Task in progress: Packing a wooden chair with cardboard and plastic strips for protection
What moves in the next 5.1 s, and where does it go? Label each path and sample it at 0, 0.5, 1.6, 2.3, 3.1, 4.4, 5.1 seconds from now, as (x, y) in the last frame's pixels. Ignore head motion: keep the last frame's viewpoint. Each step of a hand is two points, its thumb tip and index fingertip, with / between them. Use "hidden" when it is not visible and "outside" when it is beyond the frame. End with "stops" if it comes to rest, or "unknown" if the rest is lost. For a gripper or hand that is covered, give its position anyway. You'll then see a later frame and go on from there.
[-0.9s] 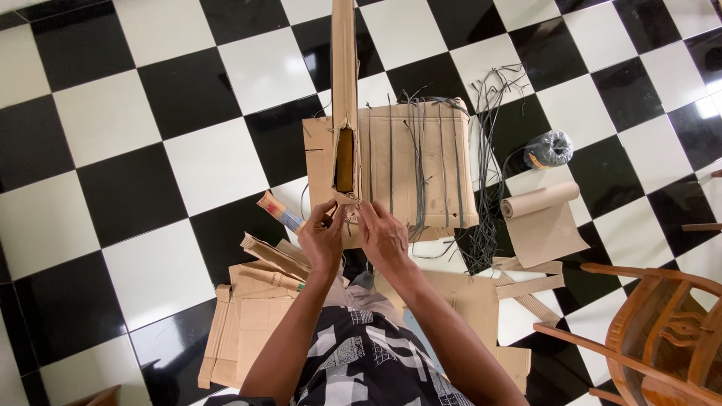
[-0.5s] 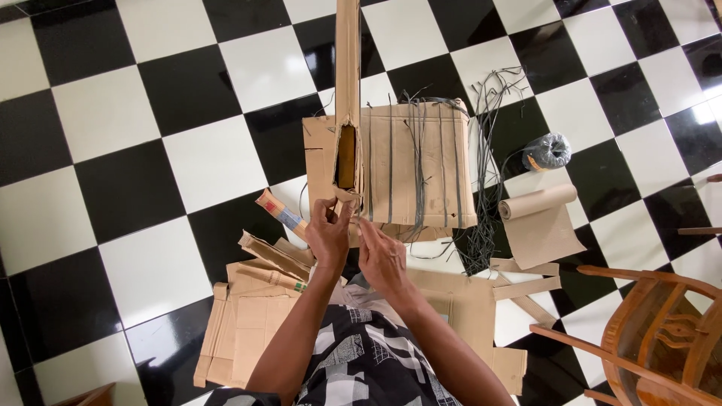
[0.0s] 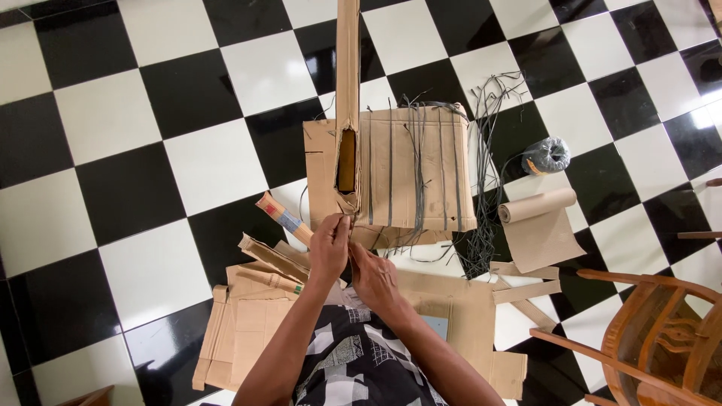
gray plastic tying strip: (350, 227) (350, 229) (339, 231) (361, 244) (358, 224) (347, 223) (342, 222)
left hand: (346, 217)/(351, 223) (351, 227)/(354, 232) (341, 232)/(342, 234) (347, 222)/(360, 221) (349, 212)/(357, 219) (337, 210)/(350, 209) (344, 229)/(346, 229)
right hand: (356, 259)/(348, 250) (351, 268)/(354, 263) (341, 237)/(337, 234) (390, 296)/(386, 294) (363, 233)/(363, 222) (354, 218)/(357, 225) (350, 225)/(348, 225)

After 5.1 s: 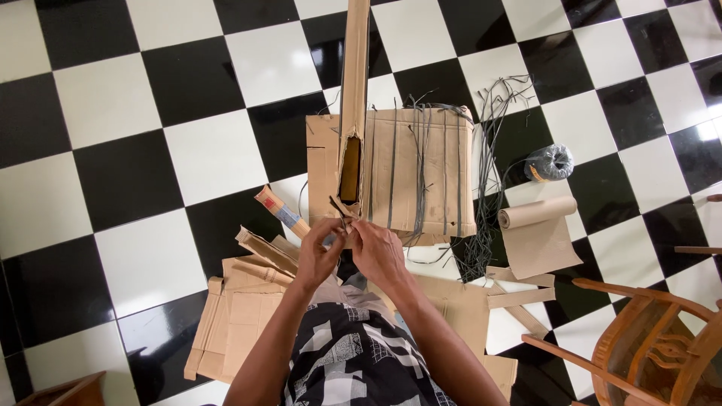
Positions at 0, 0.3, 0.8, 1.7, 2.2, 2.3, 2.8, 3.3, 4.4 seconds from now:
gray plastic tying strip: (345, 224) (345, 226) (349, 218) (351, 217) (357, 216) (358, 214) (358, 216) (357, 219) (352, 218)
left hand: (347, 231)/(348, 232) (337, 238)/(328, 251) (299, 206)/(304, 219) (307, 190)/(317, 208) (351, 222)/(339, 212) (356, 220)/(339, 209) (357, 217)/(342, 207) (355, 221)/(344, 221) (361, 231)/(363, 229)
right hand: (353, 228)/(351, 228) (351, 233)/(349, 233) (357, 222)/(357, 221) (374, 211)/(370, 210) (377, 214)/(372, 214) (376, 214)/(372, 215) (366, 220)/(363, 221) (371, 223)/(365, 220) (355, 219)/(357, 217)

